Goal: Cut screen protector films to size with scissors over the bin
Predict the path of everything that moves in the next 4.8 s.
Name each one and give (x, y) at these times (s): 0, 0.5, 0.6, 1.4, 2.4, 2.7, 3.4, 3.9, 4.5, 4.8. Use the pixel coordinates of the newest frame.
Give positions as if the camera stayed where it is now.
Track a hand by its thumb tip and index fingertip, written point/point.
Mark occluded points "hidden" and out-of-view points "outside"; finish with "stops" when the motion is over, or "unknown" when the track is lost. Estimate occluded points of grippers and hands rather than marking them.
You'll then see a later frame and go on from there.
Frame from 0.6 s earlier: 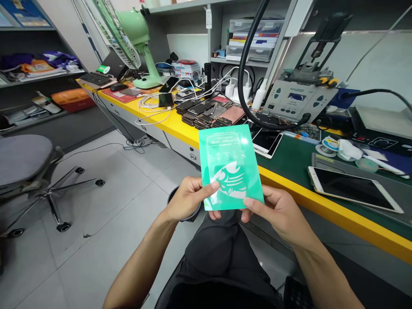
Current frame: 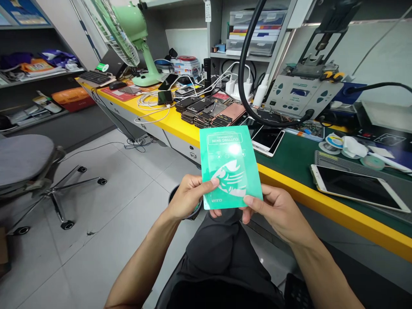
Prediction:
green hydrogel film backing sheet: (230, 168) (237, 170) (238, 171) (238, 170) (237, 173) (232, 176) (231, 179) (233, 181) (236, 180) (235, 174)
clear screen protector film: (230, 170) (237, 172) (237, 173) (237, 172) (236, 173) (232, 175) (233, 178) (235, 182) (237, 184) (241, 182)
left hand: (220, 181)/(221, 201) (224, 185)/(225, 203) (225, 186)/(226, 202) (226, 185)/(226, 202) (220, 179)/(230, 206) (217, 178)/(229, 204) (218, 183)/(226, 215) (220, 185)/(229, 214) (223, 194)/(207, 213) (223, 189)/(230, 192)
right hand: (245, 199)/(240, 202) (247, 212)/(243, 208) (249, 214)/(243, 208) (250, 211)/(244, 209) (249, 207)/(256, 180) (248, 208)/(252, 192) (253, 207)/(254, 199) (258, 205)/(257, 200) (258, 193)/(254, 183) (263, 194)/(255, 187)

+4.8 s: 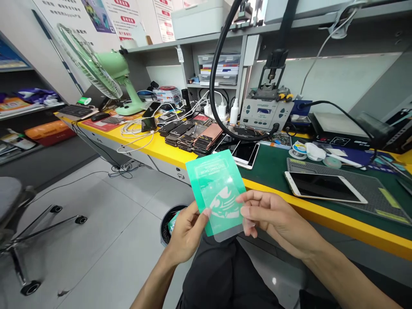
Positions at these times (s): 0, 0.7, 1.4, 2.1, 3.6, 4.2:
left hand: (208, 210)/(215, 211) (209, 210)/(216, 199) (204, 212)/(214, 202) (205, 212)/(215, 198) (207, 214)/(216, 209) (206, 214)/(218, 203)
right hand: (241, 210)/(235, 204) (244, 203)/(238, 203) (235, 205)/(232, 206) (235, 204)/(233, 206) (234, 202)/(236, 198) (235, 205)/(237, 201)

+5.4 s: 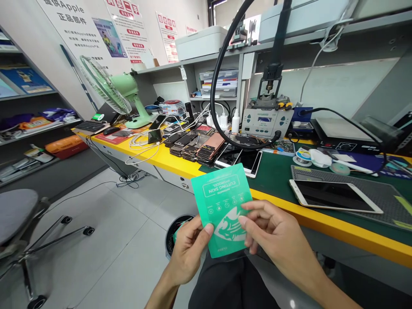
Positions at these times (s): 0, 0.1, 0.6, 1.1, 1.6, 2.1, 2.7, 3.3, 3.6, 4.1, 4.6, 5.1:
green hydrogel film backing sheet: (225, 209) (221, 210) (221, 208) (223, 207) (224, 208) (227, 218) (207, 199) (206, 199) (210, 200) (210, 202) stops
clear screen protector film: (231, 213) (228, 213) (228, 210) (228, 207) (225, 210) (229, 202) (233, 200) (235, 248) (216, 224) (218, 220) (219, 219) (218, 216)
left hand: (209, 227)/(221, 221) (208, 226)/(219, 221) (210, 222)/(217, 218) (211, 216)/(214, 214) (210, 217)/(214, 218) (216, 229)/(219, 232) (205, 212)/(204, 202) (200, 213)/(201, 202) (197, 217)/(201, 207) (194, 218)/(200, 206) stops
right hand: (238, 215)/(240, 212) (238, 215)/(239, 211) (240, 218)/(236, 212) (243, 211)/(239, 211) (234, 208)/(233, 211) (227, 201)/(223, 198) (238, 200)/(244, 205) (227, 232)/(225, 229) (219, 229)/(217, 230) stops

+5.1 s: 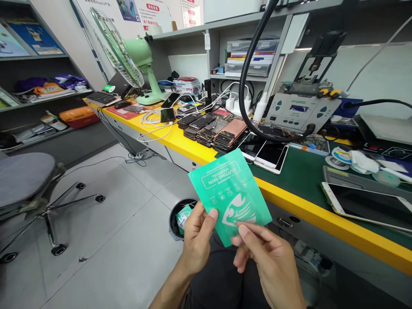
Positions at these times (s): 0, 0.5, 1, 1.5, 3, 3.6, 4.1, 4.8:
green hydrogel film backing sheet: (230, 197) (231, 197) (231, 198) (227, 195) (235, 190) (232, 186) (231, 188) (241, 199)
clear screen protector film: (238, 210) (238, 210) (237, 211) (233, 206) (238, 195) (239, 192) (245, 200) (259, 212)
left hand: (213, 210)/(219, 198) (212, 211)/(219, 200) (213, 210)/(221, 202) (216, 207)/(220, 199) (220, 201)/(225, 193) (216, 200)/(224, 191) (219, 206)/(227, 199) (228, 214)/(237, 214)
right hand: (241, 227)/(235, 227) (242, 228)/(234, 227) (241, 228)/(236, 227) (240, 220)/(235, 221) (250, 221)/(243, 240) (254, 224)/(246, 228) (267, 210)/(257, 200) (268, 201)/(261, 205)

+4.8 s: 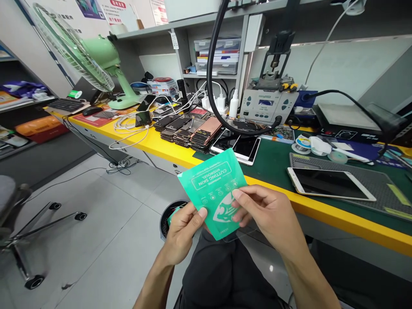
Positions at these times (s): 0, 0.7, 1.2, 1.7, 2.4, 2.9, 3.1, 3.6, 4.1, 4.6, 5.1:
green hydrogel film backing sheet: (214, 194) (219, 197) (218, 199) (216, 198) (218, 200) stops
left hand: (202, 210)/(212, 208) (205, 210)/(216, 208) (203, 211)/(215, 209) (203, 211)/(215, 208) (203, 212)/(214, 212) (203, 213)/(213, 212) (202, 213)/(213, 212) (204, 213)/(213, 213) (205, 211)/(213, 216) (202, 212)/(208, 220) (204, 212)/(212, 218)

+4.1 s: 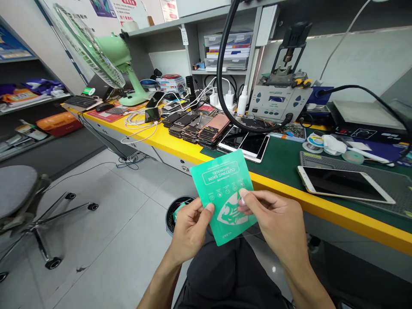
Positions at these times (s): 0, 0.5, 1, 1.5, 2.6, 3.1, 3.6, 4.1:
left hand: (213, 204)/(220, 210) (210, 206)/(216, 214) (212, 206)/(219, 212) (211, 206)/(217, 215) (211, 203)/(217, 207) (212, 199)/(213, 208) (213, 198)/(210, 210) (213, 198)/(217, 203)

